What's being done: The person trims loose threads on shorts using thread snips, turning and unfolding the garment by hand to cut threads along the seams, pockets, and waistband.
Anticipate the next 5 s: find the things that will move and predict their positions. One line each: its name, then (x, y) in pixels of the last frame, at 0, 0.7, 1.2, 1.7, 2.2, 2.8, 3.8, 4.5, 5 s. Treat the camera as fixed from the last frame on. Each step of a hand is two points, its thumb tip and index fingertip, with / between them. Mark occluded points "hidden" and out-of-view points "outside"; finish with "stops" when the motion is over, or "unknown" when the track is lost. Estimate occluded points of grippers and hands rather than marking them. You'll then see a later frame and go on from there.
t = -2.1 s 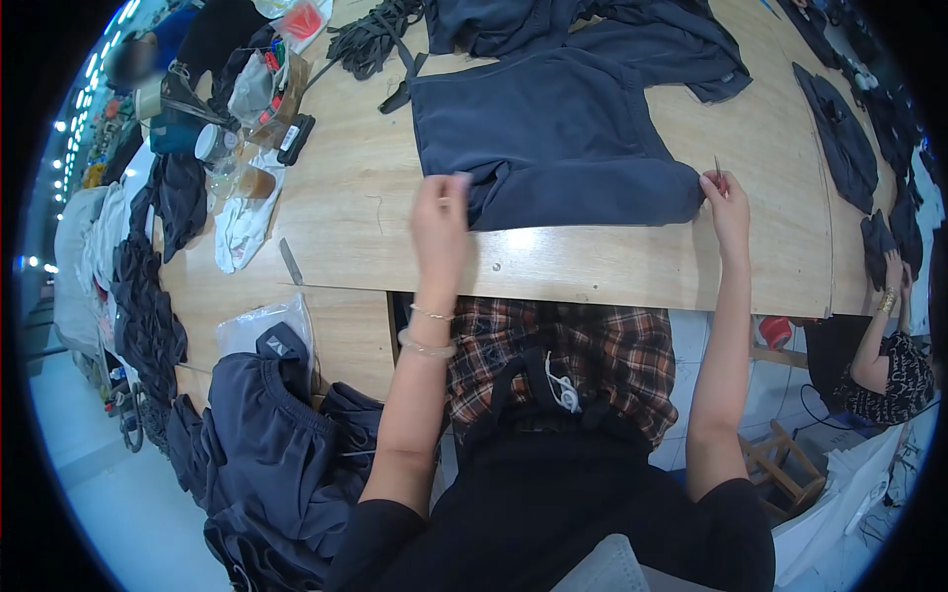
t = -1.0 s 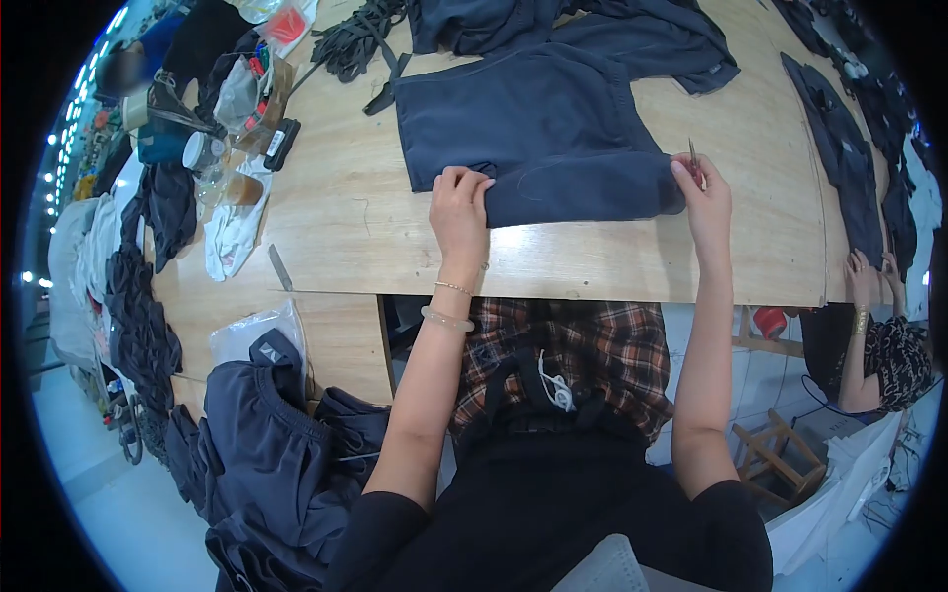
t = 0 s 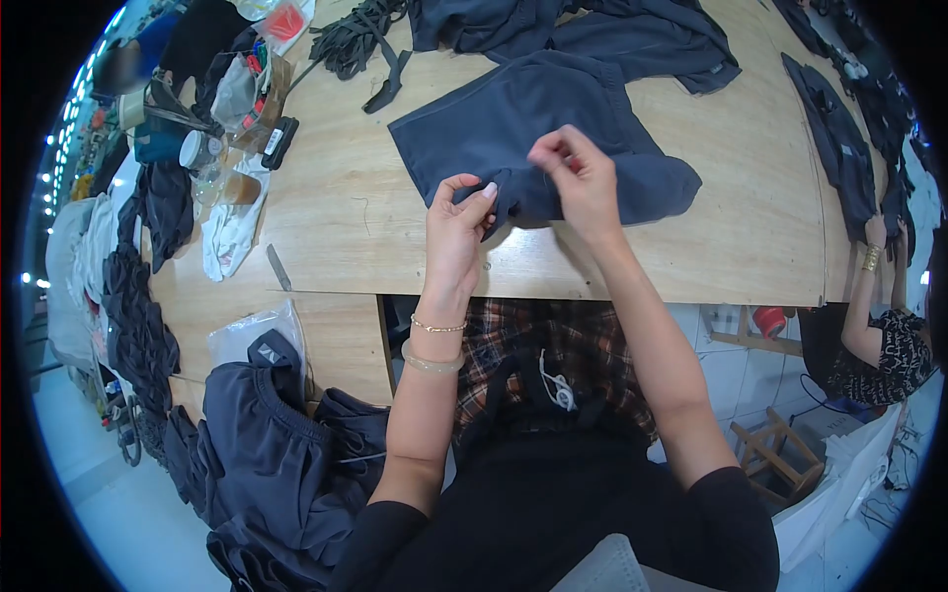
dark grey shorts: (541, 136) (541, 139) (541, 144) (542, 150) (545, 150) (531, 167) hidden hidden hidden
dark grey shorts: (656, 41) (656, 41) (656, 41) (656, 41) (656, 41) (656, 41) (656, 41) (656, 41) (699, 43)
red-handled thread snips: (567, 158) (559, 147) (594, 165) (593, 217) (577, 208) (732, 191) hidden hidden (596, 83)
left hand: (491, 185)/(478, 180) (487, 188)/(477, 177) (509, 190)/(499, 174) (525, 201)/(517, 188) (530, 202)/(522, 186) (298, 206)/(301, 194) (455, 223)/(436, 206) unknown
right hand: (534, 153)/(538, 156) (526, 159)/(535, 151) (564, 168)/(576, 174) (577, 223)/(592, 213) (565, 216)/(585, 202) (708, 177)/(709, 188) unknown

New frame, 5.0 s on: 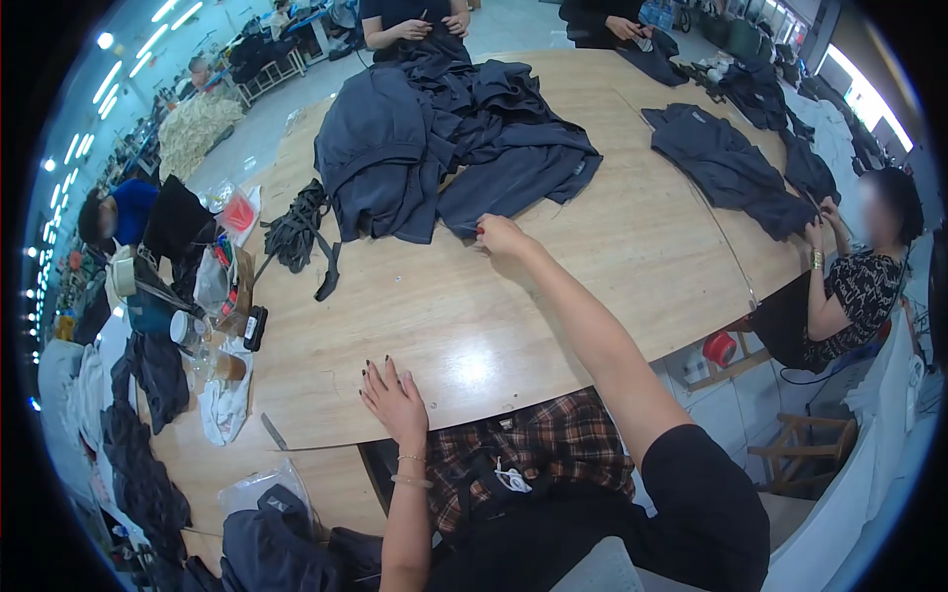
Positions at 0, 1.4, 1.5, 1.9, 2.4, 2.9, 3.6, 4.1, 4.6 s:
dark grey shorts: (518, 181) (573, 363) (560, 357) (492, 431) (533, 381) (527, 372) (508, 359) (508, 366) (510, 368)
red-handled thread snips: (481, 231) hidden hidden (826, 202) (484, 250) (517, 332) (514, 352) stops
left hand: (406, 376)/(386, 361) (443, 311)/(430, 305) (404, 316)/(386, 309) (347, 435)/(314, 403) (462, 423)/(450, 412) (476, 371)/(463, 370) (485, 368)/(487, 355) (485, 371)/(486, 361) (483, 378)/(486, 364)
right hand: (481, 234)/(480, 232) (659, 273)/(660, 278) (689, 253)/(690, 250) (792, 230)/(772, 207) (475, 276)/(478, 265) (510, 343)/(503, 329) (511, 363)/(518, 346) (509, 362)/(517, 347) (509, 363)/(509, 342)

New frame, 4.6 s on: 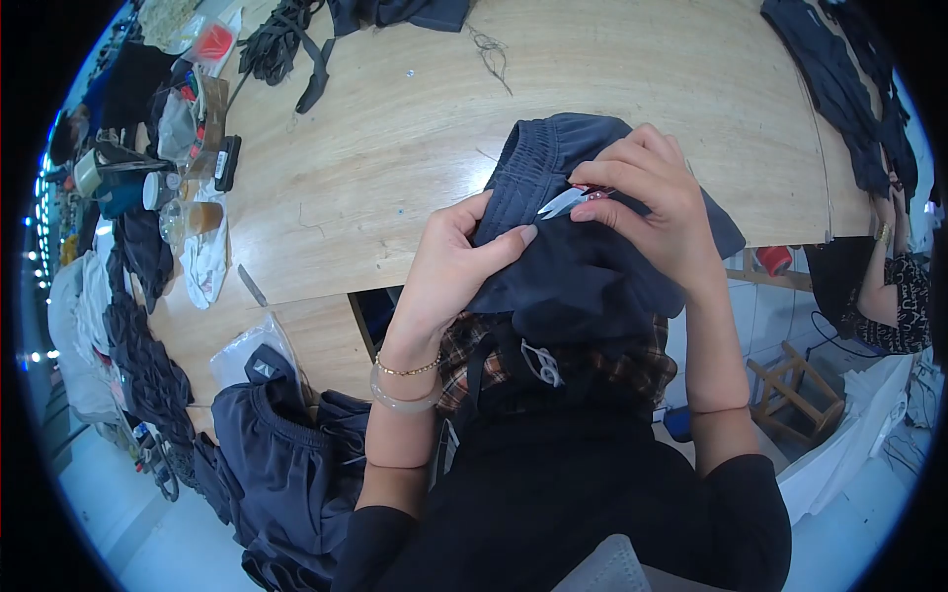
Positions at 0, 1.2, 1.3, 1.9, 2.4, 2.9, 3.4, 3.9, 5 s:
red-handled thread snips: (578, 197) (740, 109) (735, 109) (564, 186) (563, 187) (558, 188) (562, 179) (588, 190) (544, 158)
left hand: (530, 233)/(535, 207) (521, 228)/(524, 208) (521, 228)/(523, 209) (526, 228)/(524, 215) (526, 230)/(523, 219) (528, 228)/(520, 213) (521, 221)/(515, 196) (519, 221)/(525, 189) (486, 197)/(478, 191)
right hand: (577, 217)/(584, 183) (718, 95)/(710, 96) (717, 97)/(709, 94) (554, 193)/(558, 157) (553, 195)/(556, 159) (547, 193)/(548, 164) (550, 179)/(570, 164) (575, 210)/(598, 180) (519, 181)/(529, 156)

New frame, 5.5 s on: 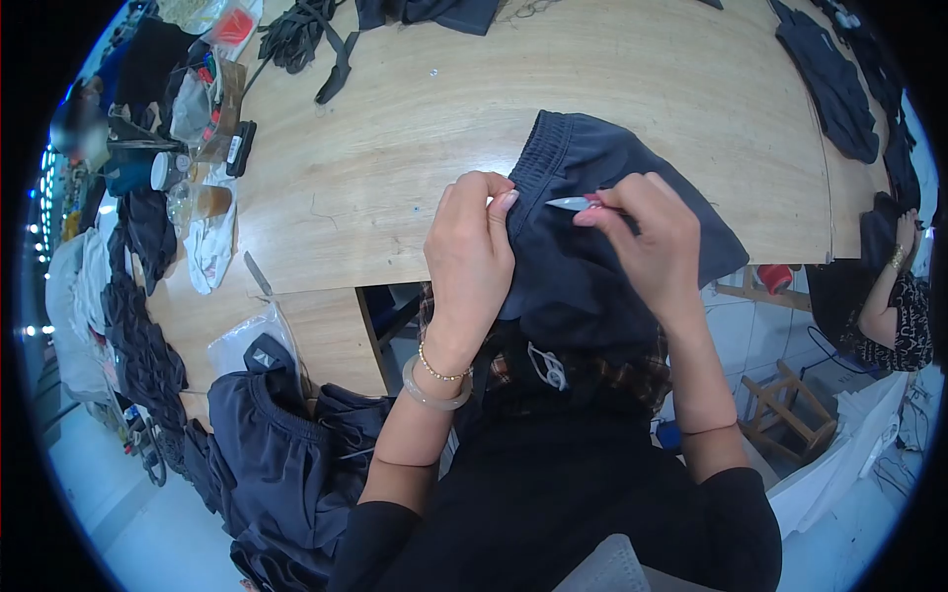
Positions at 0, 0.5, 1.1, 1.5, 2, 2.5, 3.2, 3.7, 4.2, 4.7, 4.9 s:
dark grey shorts: (595, 237) (594, 236) (593, 235) (593, 234) (595, 235) (594, 239) (592, 242) (596, 242) (600, 236) (578, 237) (570, 261)
red-handled thread snips: (588, 204) (559, 202) (581, 189) (571, 185) (574, 183) (585, 197) (583, 182) (607, 168) (664, 117) (572, 177) (585, 165)
right hand: (581, 214)/(612, 207) (549, 217)/(582, 209) (572, 200)/(595, 181) (561, 201)/(584, 177) (558, 197)/(583, 173) (574, 212)/(594, 190) (573, 200)/(594, 169) (567, 194)/(570, 149) (621, 113)/(622, 122) (557, 181)/(560, 175) (557, 176)/(561, 184)

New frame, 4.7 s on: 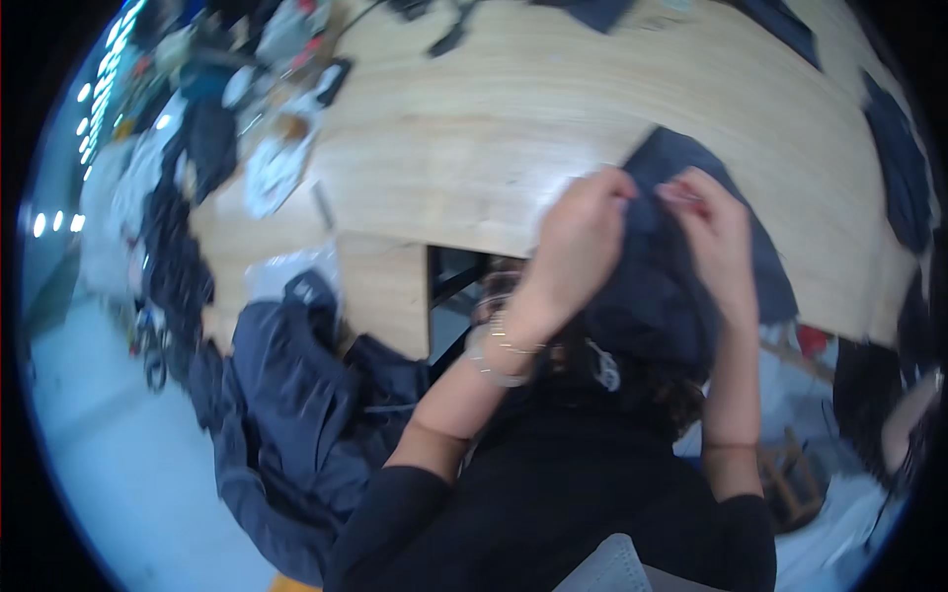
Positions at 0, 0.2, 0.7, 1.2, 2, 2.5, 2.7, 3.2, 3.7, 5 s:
dark grey shorts: (674, 252) (663, 271) (689, 266) (686, 257) (685, 256) (692, 260) (703, 268) (694, 263) stops
red-handled thread snips: (681, 195) (697, 188) (714, 200) (673, 211) (696, 218) (746, 206) (680, 238) (720, 200) (699, 216) (696, 206)
left hand: (620, 199)/(623, 194) (652, 220)/(652, 203) (621, 199)/(618, 199) (620, 191)/(617, 190) (626, 228)/(617, 163) (646, 231)/(635, 148) (649, 228)/(641, 149) (645, 217)/(632, 147) (646, 218)/(639, 153) (642, 206)/(637, 163)
right hand: (668, 195)/(670, 191) (670, 190)/(671, 199) (704, 208)/(718, 206) (661, 226)/(683, 208) (664, 211)/(666, 198) (701, 188)/(702, 190) (663, 214)/(673, 205) (709, 207)/(728, 194) (691, 223)/(713, 208) (684, 214)/(702, 200)

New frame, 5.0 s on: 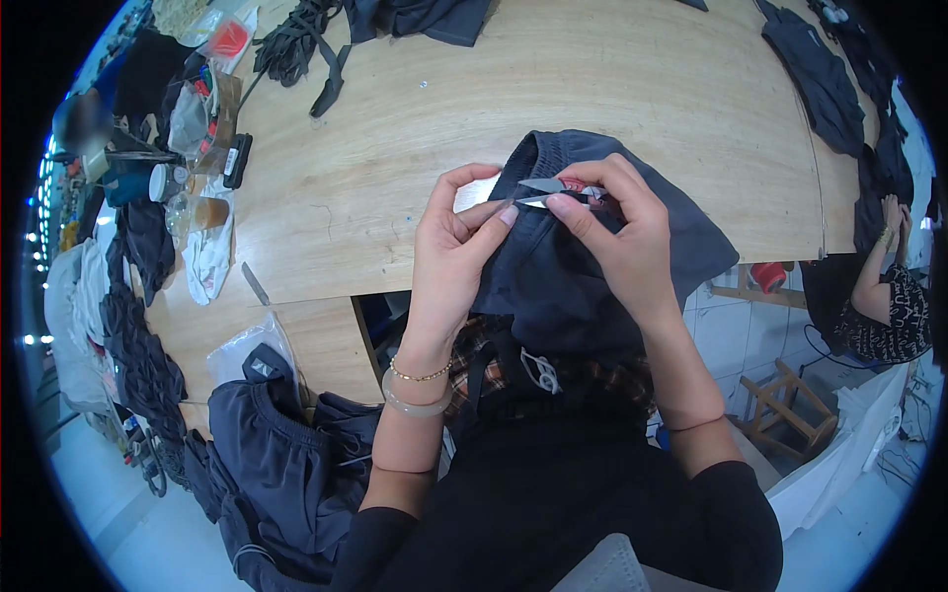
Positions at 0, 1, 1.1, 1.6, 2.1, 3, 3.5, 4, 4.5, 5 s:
dark grey shorts: (585, 246) (582, 239) (579, 238) (589, 243) (582, 239) (584, 243) (585, 243) (577, 244) (511, 207) (519, 209)
red-handled thread snips: (564, 191) (622, 86) (596, 149) (559, 156) (564, 165) (526, 180) (521, 182) (547, 115) (689, 6) (603, 224)
left hand: (511, 209)/(498, 168) (500, 205)/(487, 187) (499, 204)/(486, 185) (516, 210)/(516, 193) (482, 194)/(474, 200) (474, 184)/(474, 194) (473, 184)/(474, 194) (392, 199)/(388, 194) (335, 240)/(330, 218) (497, 258)/(501, 232)
right hand: (554, 204)/(570, 182) (595, 95)/(601, 91) (568, 150)/(572, 139) (519, 171)/(531, 186) (553, 176)/(575, 164) (524, 198)/(535, 168) (520, 199)/(531, 170) (532, 121)/(546, 126) (677, 60)/(685, 62) (585, 236)/(577, 234)

